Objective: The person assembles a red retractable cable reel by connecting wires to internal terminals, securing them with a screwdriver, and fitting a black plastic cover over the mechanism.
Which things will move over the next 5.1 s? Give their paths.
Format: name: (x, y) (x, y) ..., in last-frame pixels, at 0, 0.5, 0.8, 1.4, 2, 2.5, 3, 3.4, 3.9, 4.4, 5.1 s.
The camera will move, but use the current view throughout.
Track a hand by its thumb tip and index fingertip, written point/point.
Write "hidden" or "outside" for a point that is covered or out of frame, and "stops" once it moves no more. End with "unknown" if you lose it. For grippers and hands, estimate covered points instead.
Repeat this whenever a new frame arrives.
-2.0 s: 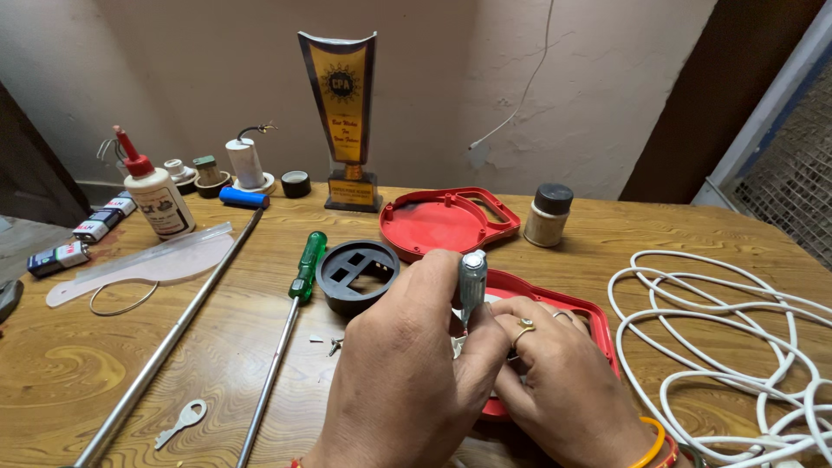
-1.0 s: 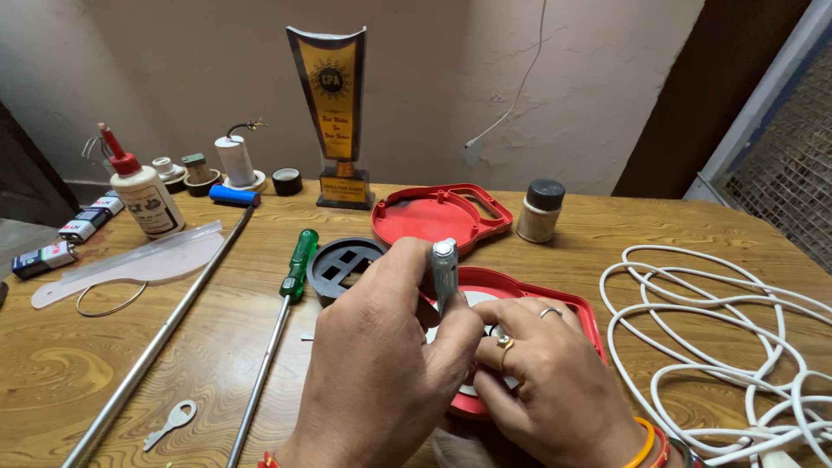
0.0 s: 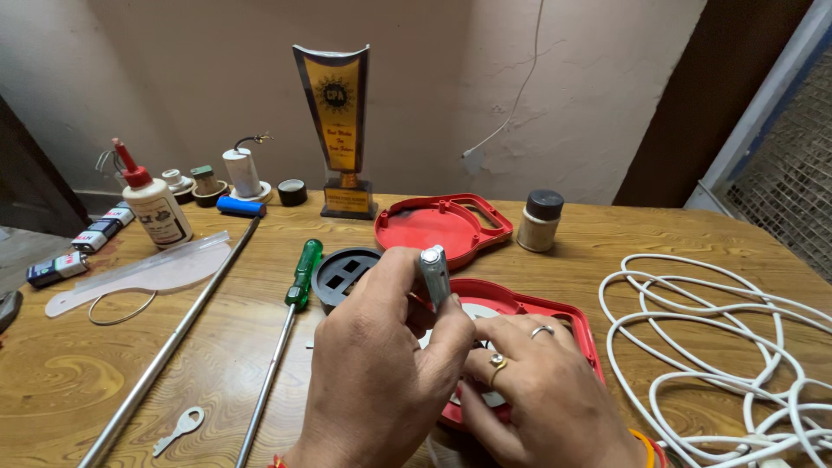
small clear grey tester screwdriver: (438, 285) (429, 272) (439, 283) (447, 292) (447, 292) (443, 285) (452, 292) (452, 293) (453, 296) (458, 300) (460, 299)
red cable reel body with white terminal plate: (489, 344) (486, 349) (489, 349) (492, 352) (493, 352) (492, 353) (497, 353) (497, 354) (499, 353) (503, 353) (506, 353)
left hand: (460, 302)/(435, 284) (452, 290)/(430, 271) (455, 307)/(433, 287) (467, 310)/(438, 296) (465, 313)/(443, 296) (462, 305)/(429, 301) (471, 304)/(441, 294) (471, 309)/(441, 297) (472, 316)/(442, 303) (487, 318)/(447, 302) (485, 315)/(448, 304)
right hand: (461, 396)/(457, 365) (477, 385)/(476, 336) (472, 388)/(476, 330) (471, 386)/(472, 327) (477, 378)/(472, 333) (477, 381)/(475, 332) (481, 370)/(473, 330) (474, 378)/(468, 323) (475, 377)/(471, 322) stops

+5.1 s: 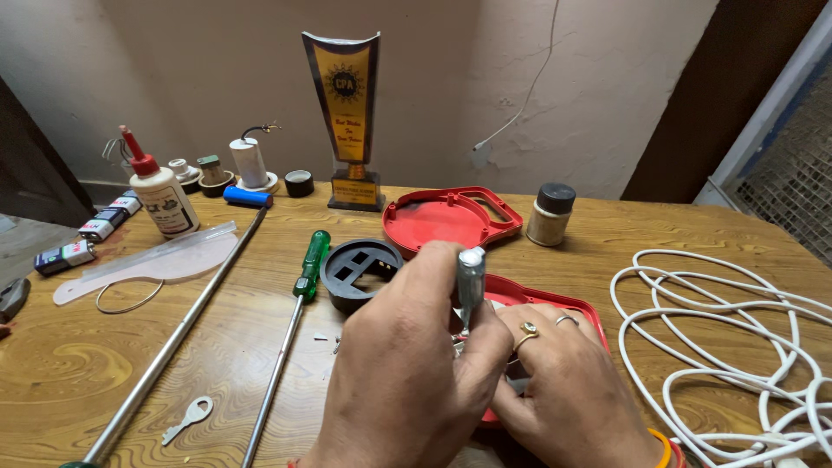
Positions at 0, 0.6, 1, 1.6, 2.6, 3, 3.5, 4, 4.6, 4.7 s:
small clear grey tester screwdriver: (469, 292) (466, 292) (462, 287) (461, 286) (446, 287) (454, 275) (458, 279) (457, 280) (462, 282) (467, 282)
red cable reel body with white terminal plate: (514, 347) (508, 347) (507, 346) (506, 346) (494, 346) (501, 346) (502, 347) stops
left hand: (495, 309)/(457, 297) (488, 309)/(451, 292) (483, 308)/(450, 292) (482, 302)/(449, 289) (464, 303)/(435, 293) (476, 294)/(452, 282) (476, 297)/(448, 290) (476, 297)/(445, 291) (481, 297)/(450, 289) (485, 301)/(454, 293)

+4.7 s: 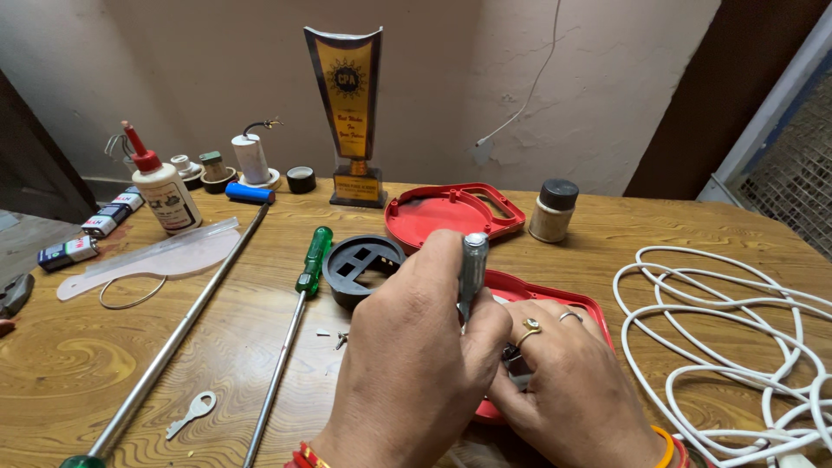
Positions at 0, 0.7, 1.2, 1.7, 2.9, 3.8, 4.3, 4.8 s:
small clear grey tester screwdriver: (472, 278) (483, 285) (471, 278) (469, 283) (471, 282) (445, 271) (449, 262) (452, 273)
left hand: (489, 297)/(459, 289) (506, 304)/(472, 286) (497, 298)/(464, 287) (490, 302)/(459, 295) (491, 299)/(457, 291) (466, 279)/(436, 272) (469, 275)/(436, 278) (471, 281)/(443, 276)

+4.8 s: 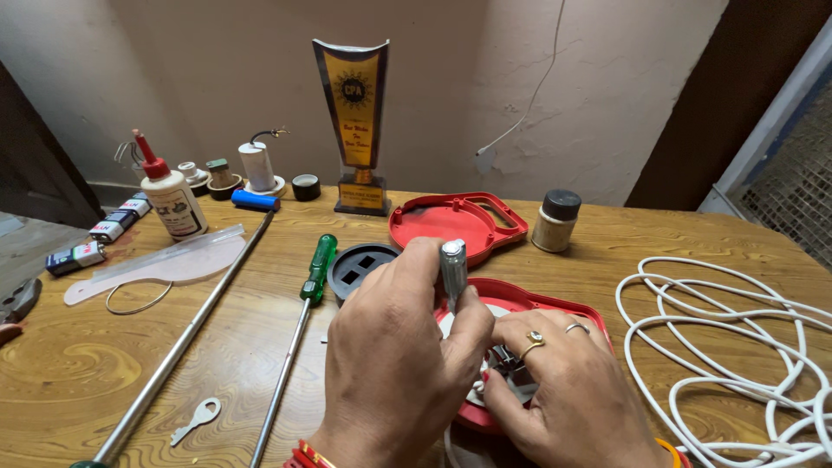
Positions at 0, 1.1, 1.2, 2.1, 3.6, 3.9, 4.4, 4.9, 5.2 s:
small clear grey tester screwdriver: (455, 282) (455, 278) (454, 274) (436, 260) (466, 274) (473, 281) stops
red cable reel body with white terminal plate: (501, 354) (500, 353) (499, 353) (490, 352) (511, 347) (515, 348) stops
left hand: (473, 291)/(446, 285) (475, 286)/(445, 279) (472, 284)/(446, 275) (458, 272)/(438, 259) (485, 289)/(460, 283) (488, 297)/(461, 289) stops
right hand: (491, 383)/(491, 334) (491, 381)/(489, 326) (492, 381)/(490, 324) (526, 359)/(517, 338) (507, 397)/(491, 373) (508, 397)/(495, 374) (506, 396)/(501, 368) (503, 398)/(493, 372) (505, 398)/(493, 369)

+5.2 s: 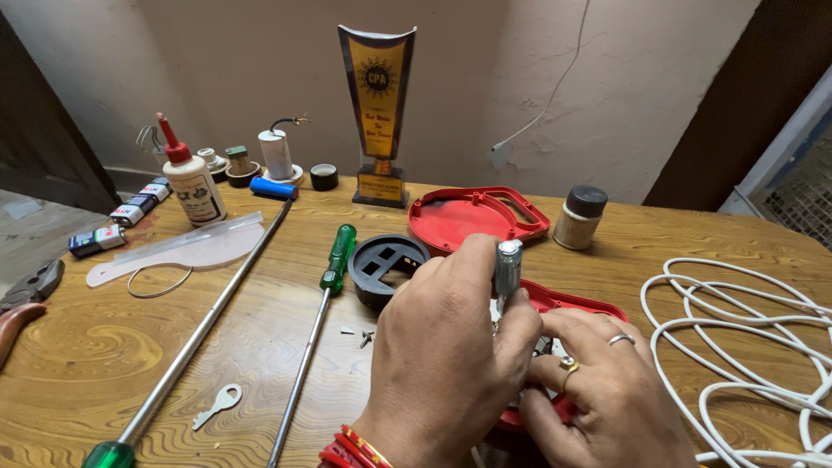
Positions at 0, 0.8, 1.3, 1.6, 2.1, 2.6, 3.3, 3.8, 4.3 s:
small clear grey tester screwdriver: (507, 281) (513, 278) (528, 278) (532, 276) (527, 280) (504, 276) (498, 272) (500, 277) (494, 265)
red cable reel body with white terminal plate: (543, 346) (554, 345) (560, 343) (563, 343) (572, 307) (543, 348) (541, 347) (540, 349) (532, 349)
left hand: (522, 296)/(494, 289) (531, 298)/(502, 287) (534, 308)/(506, 290) (537, 307)/(510, 292) (534, 311)/(507, 293) (522, 293)/(499, 276) (518, 288)/(496, 273) (518, 293)/(492, 282) (514, 283)/(492, 259)
right hand: (529, 398)/(517, 369) (529, 395)/(520, 365) (529, 392)/(514, 352) (531, 391)/(524, 354) (515, 416)/(516, 371) (521, 402)/(512, 362) (531, 392)/(515, 370) (525, 400)/(508, 368) (547, 378)/(526, 354)

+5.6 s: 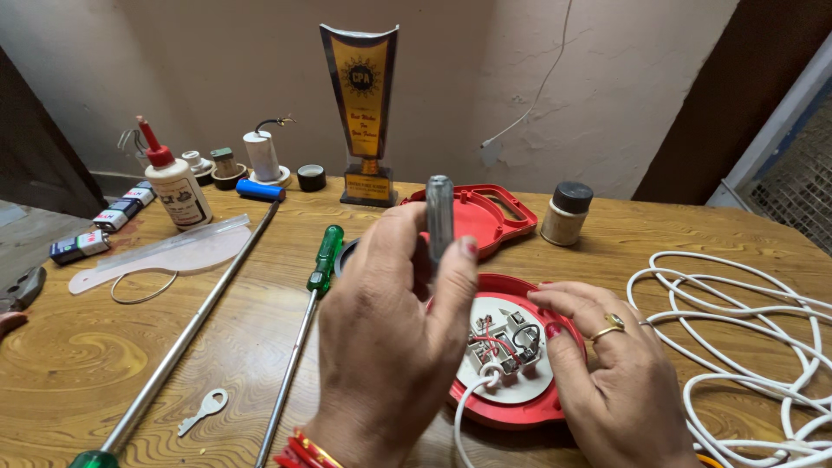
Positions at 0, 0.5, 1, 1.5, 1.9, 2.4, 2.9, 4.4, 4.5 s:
small clear grey tester screwdriver: (439, 227) (405, 342) (391, 354) (376, 366) (376, 366) hidden hidden hidden hidden
round black plastic cover: (346, 259) (346, 259) (346, 259) (358, 248) (382, 207) (509, 278) (509, 265) (514, 262) (518, 264)
red cable reel body with white terminal plate: (504, 350) (504, 365) (485, 343) (480, 335) (475, 330) (493, 343) stops
left hand: (462, 242)/(438, 223) (410, 369)/(386, 342) (396, 316)/(378, 300) (354, 284)/(366, 268) (381, 253)/(381, 235) (452, 281)/(467, 268) (440, 256)/(460, 251) (456, 265)/(466, 264) (458, 263)/(465, 260)
right hand: (555, 334)/(542, 298) (553, 364)/(547, 322) (537, 340)/(530, 305) (532, 329)/(517, 295) (539, 318)/(524, 282) (586, 271)/(553, 245) (588, 264)/(533, 262) (582, 260)/(548, 245) (586, 257)/(554, 253)

